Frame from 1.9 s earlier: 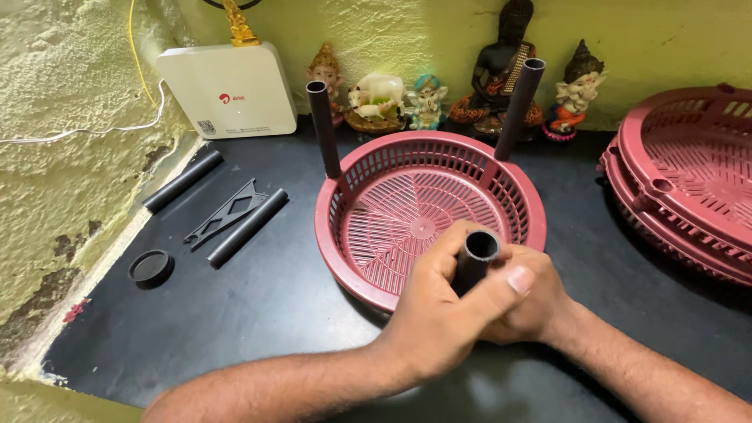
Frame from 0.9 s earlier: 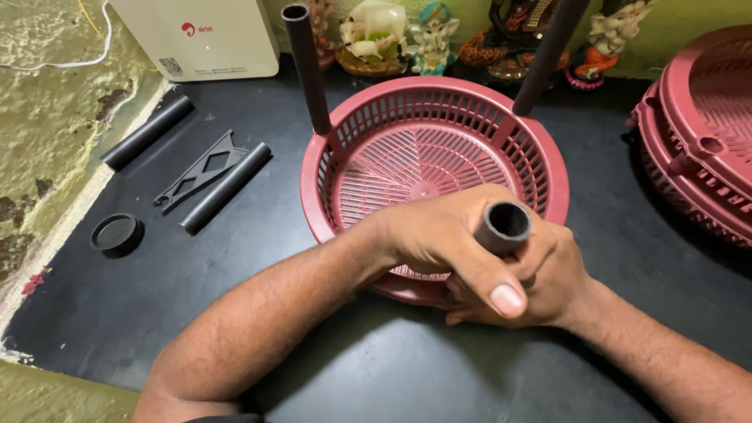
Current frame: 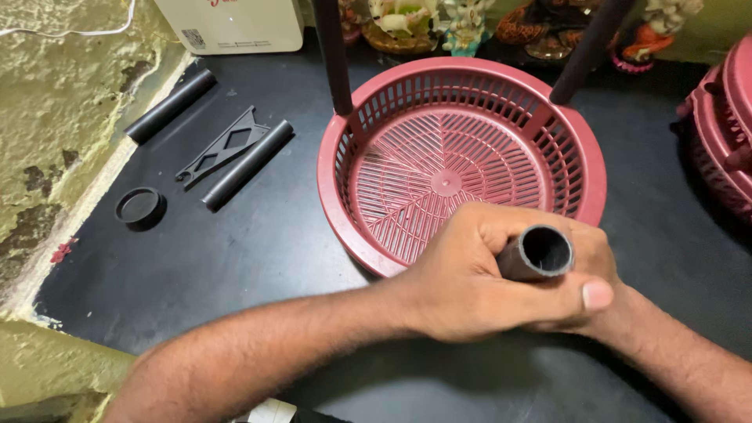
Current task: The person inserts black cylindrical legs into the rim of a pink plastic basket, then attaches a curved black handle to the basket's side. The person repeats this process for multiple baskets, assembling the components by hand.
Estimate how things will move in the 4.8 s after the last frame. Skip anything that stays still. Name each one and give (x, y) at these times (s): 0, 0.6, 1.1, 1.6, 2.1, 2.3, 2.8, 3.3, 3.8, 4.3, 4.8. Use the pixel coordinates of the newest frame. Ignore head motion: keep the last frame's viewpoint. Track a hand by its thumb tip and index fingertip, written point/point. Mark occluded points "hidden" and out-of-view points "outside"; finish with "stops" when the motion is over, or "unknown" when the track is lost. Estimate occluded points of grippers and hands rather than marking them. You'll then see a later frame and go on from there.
pink plastic basket with black legs: (454, 176) (450, 182) (450, 185) (453, 179) (447, 171) (445, 182) (451, 177) (449, 158) (466, 137) (364, 247) (358, 280)
black cylindrical leg: (532, 256) (521, 239) (521, 263) (535, 263) (500, 252) (503, 252) (512, 266) (532, 237) (721, 140) (659, 311) (628, 314)
left hand: (616, 299)/(570, 316) (575, 294)/(543, 274) (601, 276)/(570, 282) (564, 352)/(514, 316) (543, 280)/(526, 245) (578, 270)/(526, 270) (562, 337)/(505, 327) (552, 341)/(584, 188) (600, 279)/(622, 40) (417, 247)/(436, 125) (445, 219)/(471, 113)
right hand: (500, 272)/(512, 262) (481, 297)/(499, 246) (487, 292)/(500, 276) (489, 305)/(502, 286) (478, 280)/(492, 266) (479, 286)/(488, 274) (472, 314)/(495, 278) (462, 307)/(479, 269) (472, 233)/(461, 189) (413, 403)/(415, 290) (510, 298)/(543, 224)

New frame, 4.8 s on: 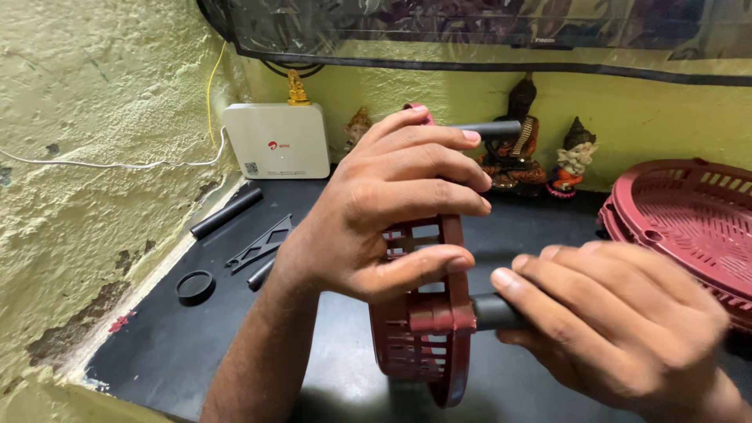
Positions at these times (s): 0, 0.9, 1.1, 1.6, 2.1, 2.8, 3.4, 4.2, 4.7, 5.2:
pink plastic basket with black legs: (421, 294) (470, 315) (471, 321) (474, 339) (466, 338) (477, 346) (488, 347) (468, 325) (466, 323) (474, 331)
black cylindrical leg: (558, 311) (628, 321) (625, 323) (639, 304) (642, 284) (656, 298) (642, 304) (624, 279) (626, 277) (638, 285)
left hand: (463, 259)/(469, 214) (466, 312)/(498, 189) (478, 284)/(504, 200) (495, 330)/(555, 212) (490, 302)/(553, 255) (503, 307)/(565, 256) (497, 317)/(566, 267) (492, 295)/(545, 238) (491, 293)/(541, 241) (493, 302)/(545, 254)
right hand: (500, 314)/(509, 268) (552, 326)/(580, 275) (561, 311)/(584, 271) (553, 296)/(590, 239) (548, 285)/(588, 236) (573, 295)/(568, 259) (572, 317)/(598, 258) (612, 295)/(607, 238) (582, 299)/(600, 249) (606, 293)/(594, 239)

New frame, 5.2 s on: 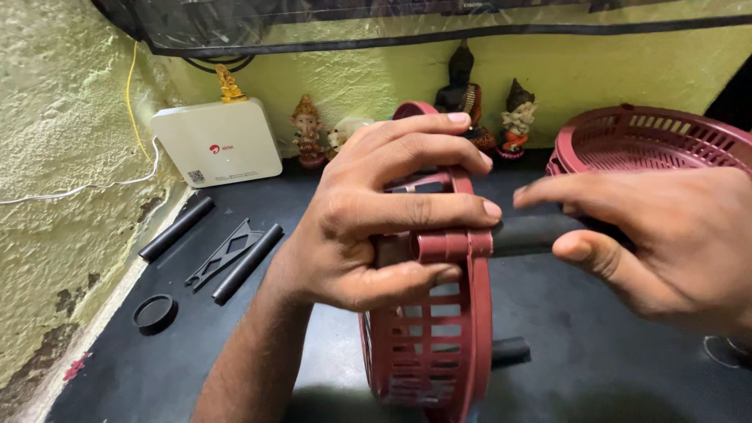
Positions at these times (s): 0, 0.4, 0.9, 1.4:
right hand: (548, 244)/(533, 194) (548, 240)/(556, 189) (567, 266)/(558, 212) (562, 269)/(554, 200)

